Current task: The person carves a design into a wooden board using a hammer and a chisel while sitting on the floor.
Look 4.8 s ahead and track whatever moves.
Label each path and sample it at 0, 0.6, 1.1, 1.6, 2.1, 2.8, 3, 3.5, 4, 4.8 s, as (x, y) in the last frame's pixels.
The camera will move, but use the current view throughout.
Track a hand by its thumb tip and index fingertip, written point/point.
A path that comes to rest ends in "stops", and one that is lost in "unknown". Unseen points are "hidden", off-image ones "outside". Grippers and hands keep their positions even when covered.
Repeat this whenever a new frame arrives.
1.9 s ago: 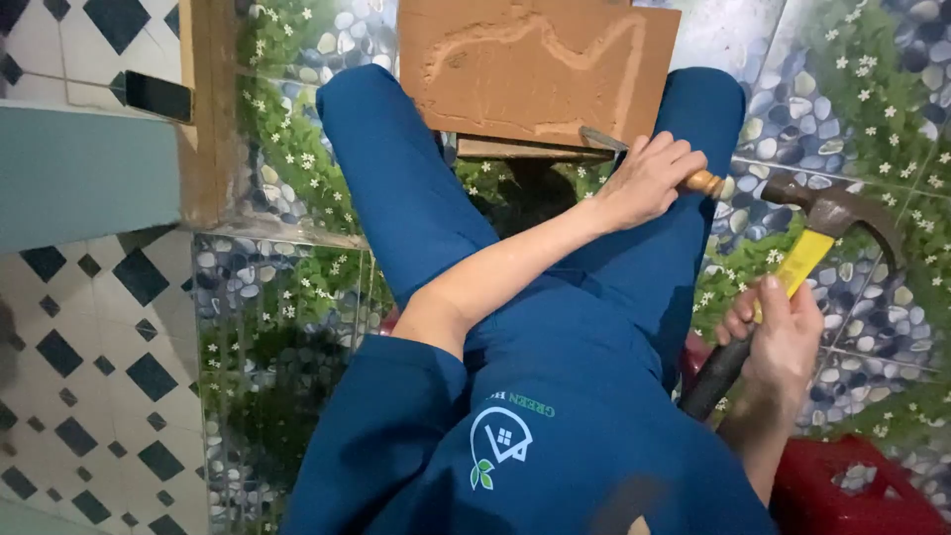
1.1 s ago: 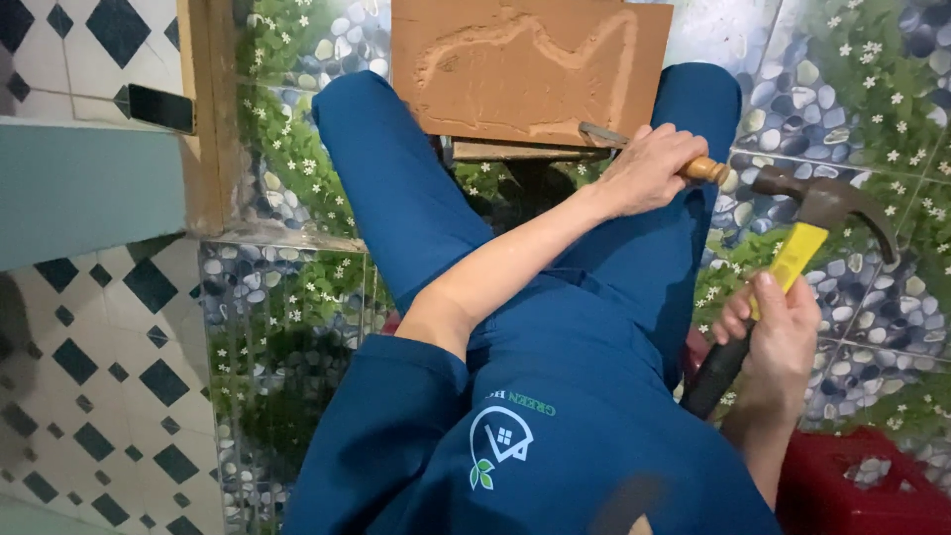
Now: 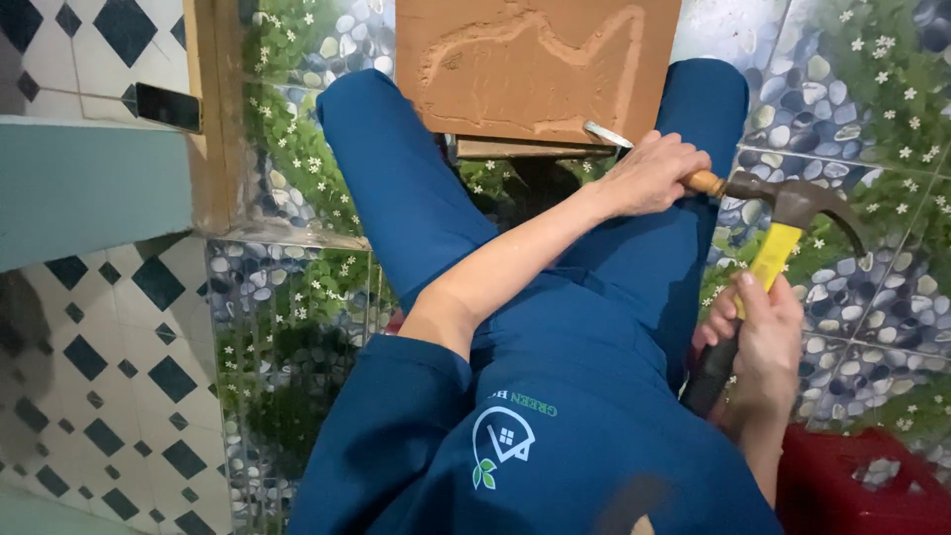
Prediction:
claw hammer with yellow and black handle: (770, 262) (783, 267) (780, 262) (779, 259) (773, 246) (770, 229) (795, 237) (742, 225) (772, 230) (760, 218)
chisel with wooden handle: (658, 159) (660, 157) (665, 157) (657, 149) (656, 139) (661, 131) (660, 138) (634, 128) (659, 130) (645, 134)
left hand: (687, 183)/(698, 178) (687, 183)/(701, 172) (701, 185)/(711, 172) (690, 173)/(705, 158) (694, 159)/(707, 140) (708, 141)/(711, 115) (703, 153)/(716, 124) (681, 140)/(683, 113) (702, 149)/(714, 121) (687, 153)/(699, 127)
right hand: (744, 275)/(742, 278) (755, 280)/(750, 281) (754, 273)/(750, 277) (752, 271)/(747, 274) (750, 259)/(745, 260) (748, 239)/(740, 239) (770, 247)/(762, 245) (719, 242)/(719, 247) (748, 241)/(747, 246) (737, 229)/(734, 231)

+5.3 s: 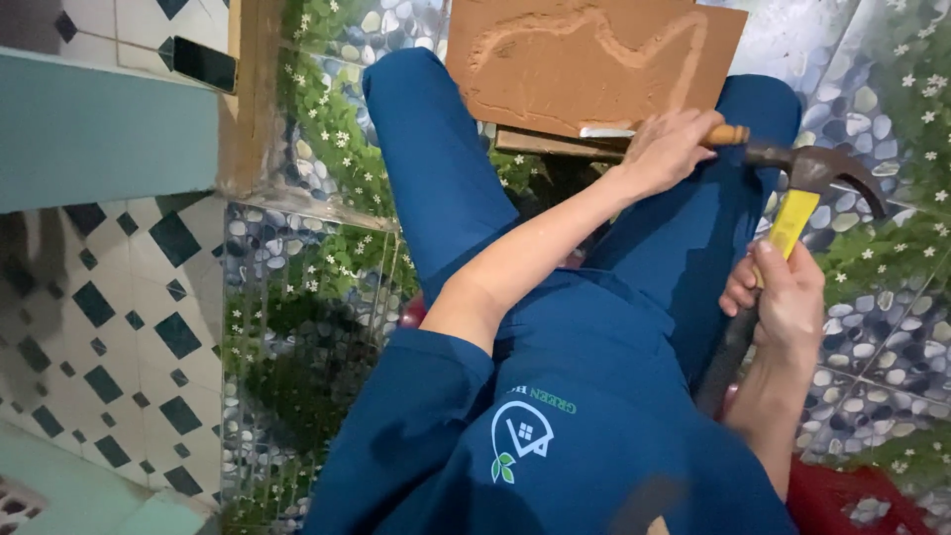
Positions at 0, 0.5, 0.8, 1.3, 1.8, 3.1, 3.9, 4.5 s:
claw hammer with yellow and black handle: (785, 232) (831, 269) (816, 267) (833, 271) (845, 273) (907, 297) (850, 267) (897, 282)
chisel with wooden handle: (666, 134) (662, 143) (590, 179) (570, 184) (612, 193) (745, 172) (739, 162) (742, 164)
left hand: (709, 152)/(719, 124) (698, 158)/(716, 134) (626, 181)/(638, 141) (608, 183)/(612, 140) (644, 192)/(657, 142) (768, 203)/(791, 189) (774, 190)/(788, 175) (770, 196)/(795, 176)
right hand: (762, 244)/(757, 248) (805, 276)/(802, 276) (789, 277)/(788, 277) (807, 280)/(807, 282) (819, 281)/(817, 285) (880, 298)/(873, 296) (817, 276)/(816, 278) (859, 288)/(860, 288)

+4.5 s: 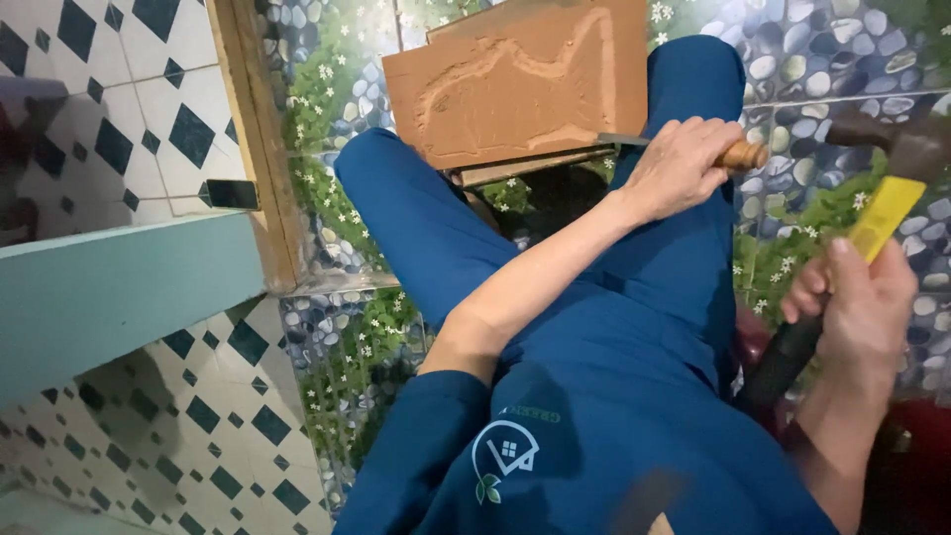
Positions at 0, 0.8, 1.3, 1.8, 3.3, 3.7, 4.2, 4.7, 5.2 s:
claw hammer with yellow and black handle: (877, 224) (844, 226) (813, 212) (845, 199) (815, 230) (853, 239) (820, 236) (816, 230) (826, 234)
chisel with wooden handle: (682, 147) (682, 146) (676, 137) (689, 118) (680, 145) (690, 142) (686, 148) (684, 144) (685, 139)
left hand: (722, 169)/(737, 144) (729, 162)/(730, 146) (724, 152)/(726, 136) (737, 136)/(734, 122) (721, 168)/(734, 144) (724, 167)/(745, 139) (727, 167)/(741, 143) (729, 163)/(741, 137) (727, 158)/(741, 136)
right hand: (838, 240)/(840, 240) (807, 242)/(812, 242) (782, 236)/(787, 238) (815, 217)/(809, 224) (789, 245)/(791, 252) (824, 253)/(826, 255) (787, 250)/(796, 246) (792, 241)/(793, 246) (799, 249)/(802, 250)

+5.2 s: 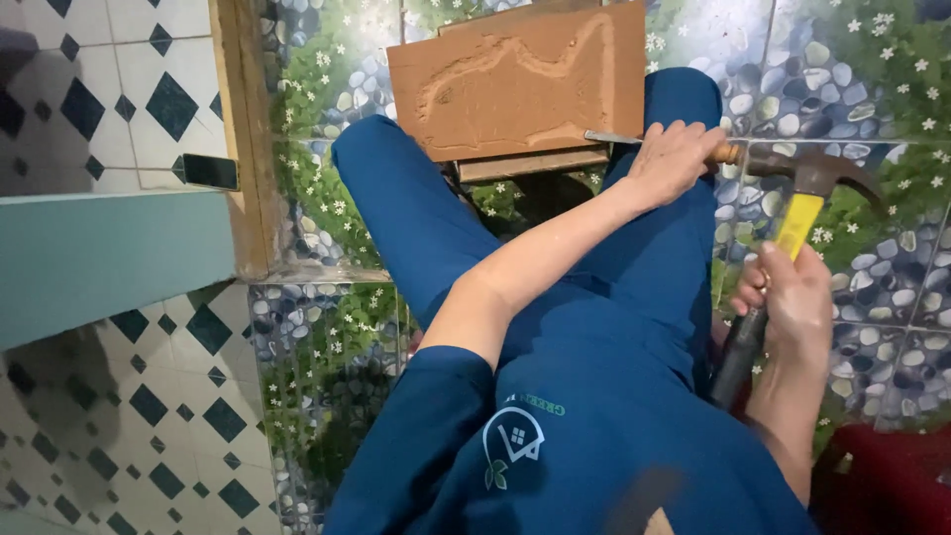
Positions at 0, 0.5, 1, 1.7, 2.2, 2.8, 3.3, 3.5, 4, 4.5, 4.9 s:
claw hammer with yellow and black handle: (792, 233) (801, 239) (777, 234) (782, 239) (782, 242) (795, 248) (797, 245) (806, 255) (768, 234) (825, 256) (772, 230)
left hand: (703, 165)/(716, 144) (696, 163)/(714, 139) (699, 166)/(712, 144) (709, 172)/(715, 151) (708, 170)/(702, 151) (704, 172)/(708, 151) (704, 168)/(721, 148) (706, 176)/(720, 154) (688, 160)/(698, 143) (708, 177)/(729, 160) (686, 165)/(708, 145)
right hand: (768, 247)/(770, 248) (773, 255)/(774, 256) (754, 248)/(754, 251) (758, 252)/(760, 255) (759, 253)/(760, 256) (770, 262)/(772, 262) (770, 261)/(773, 258) (780, 268)/(778, 271) (747, 248)/(748, 254) (797, 271)/(798, 270) (749, 245)/(751, 253)

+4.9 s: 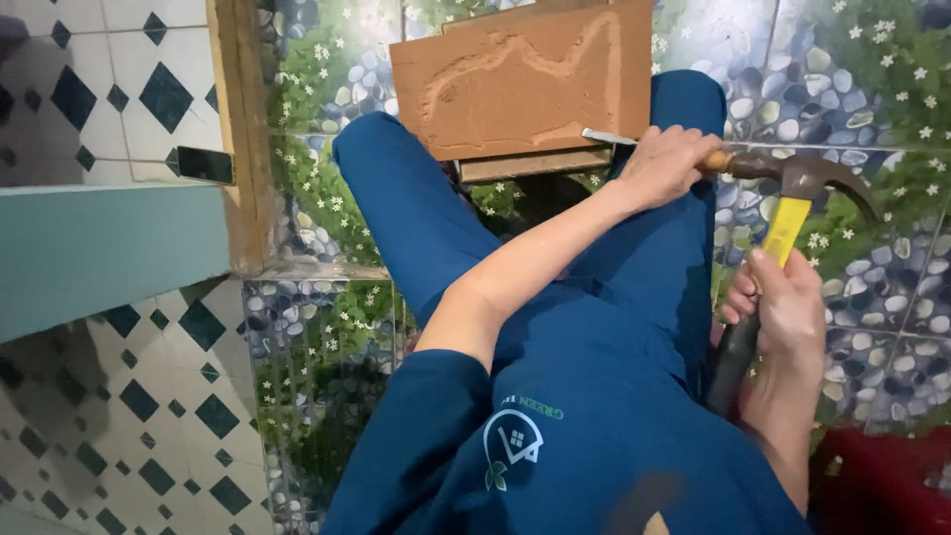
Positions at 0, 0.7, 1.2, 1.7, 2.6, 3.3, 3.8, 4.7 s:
claw hammer with yellow and black handle: (780, 238) (814, 254) (750, 255) (839, 257) (824, 250) (828, 247) (834, 250) (826, 245)
chisel with wooden handle: (660, 149) (683, 160) (610, 192) (729, 154) (708, 150) stops
left hand: (694, 170)/(716, 151) (716, 185)/(741, 163) (644, 210)/(659, 188) (747, 182)/(791, 154) (726, 167)/(769, 148) (724, 175)/(758, 155) (737, 168)/(766, 154) (723, 166)/(756, 156)
right hand: (756, 253)/(758, 261) (786, 266)/(788, 264) (730, 269)/(733, 276) (806, 271)/(808, 272) (792, 265)/(793, 264) stops

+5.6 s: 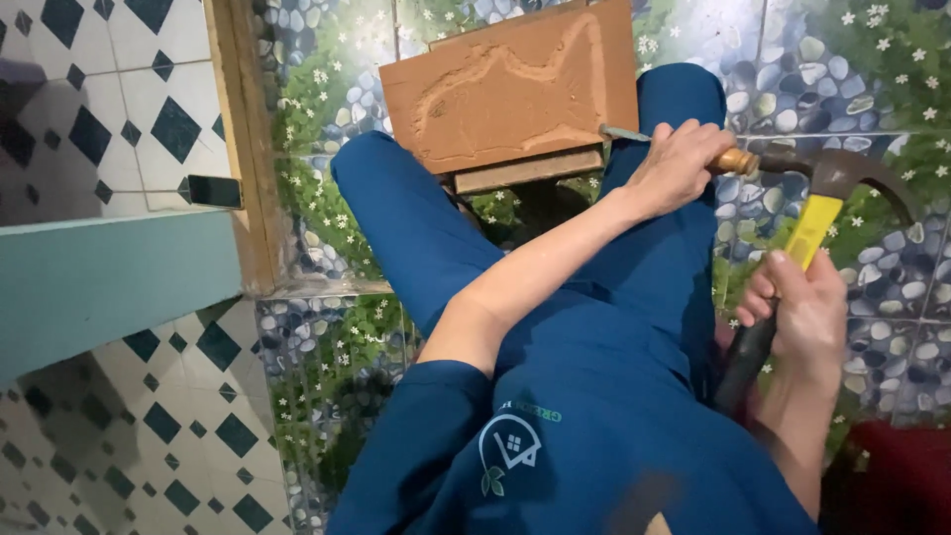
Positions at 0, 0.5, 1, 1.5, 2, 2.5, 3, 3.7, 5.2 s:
claw hammer with yellow and black handle: (804, 236) (815, 234) (802, 235) (803, 236) (807, 240) (804, 240) (785, 221) (801, 216) (834, 222)
chisel with wooden handle: (679, 147) (672, 140) (680, 114) (677, 126) (676, 135) (684, 114) (686, 111) (677, 111) (694, 98)
left hand: (696, 168)/(730, 151) (699, 156)/(727, 143) (709, 129)/(737, 116) (708, 138)/(737, 125) (707, 147)/(732, 134) (709, 133)/(746, 107) (715, 126)/(750, 102) (707, 122)/(739, 106) (720, 116)/(757, 83)
right hand: (775, 255)/(780, 256) (784, 250)/(787, 248) (773, 253)/(775, 254) (776, 254)/(776, 251) (777, 256)/(780, 255) (776, 256)/(776, 255) (755, 240)/(759, 237) (774, 233)/(774, 234) (801, 236)/(803, 236)

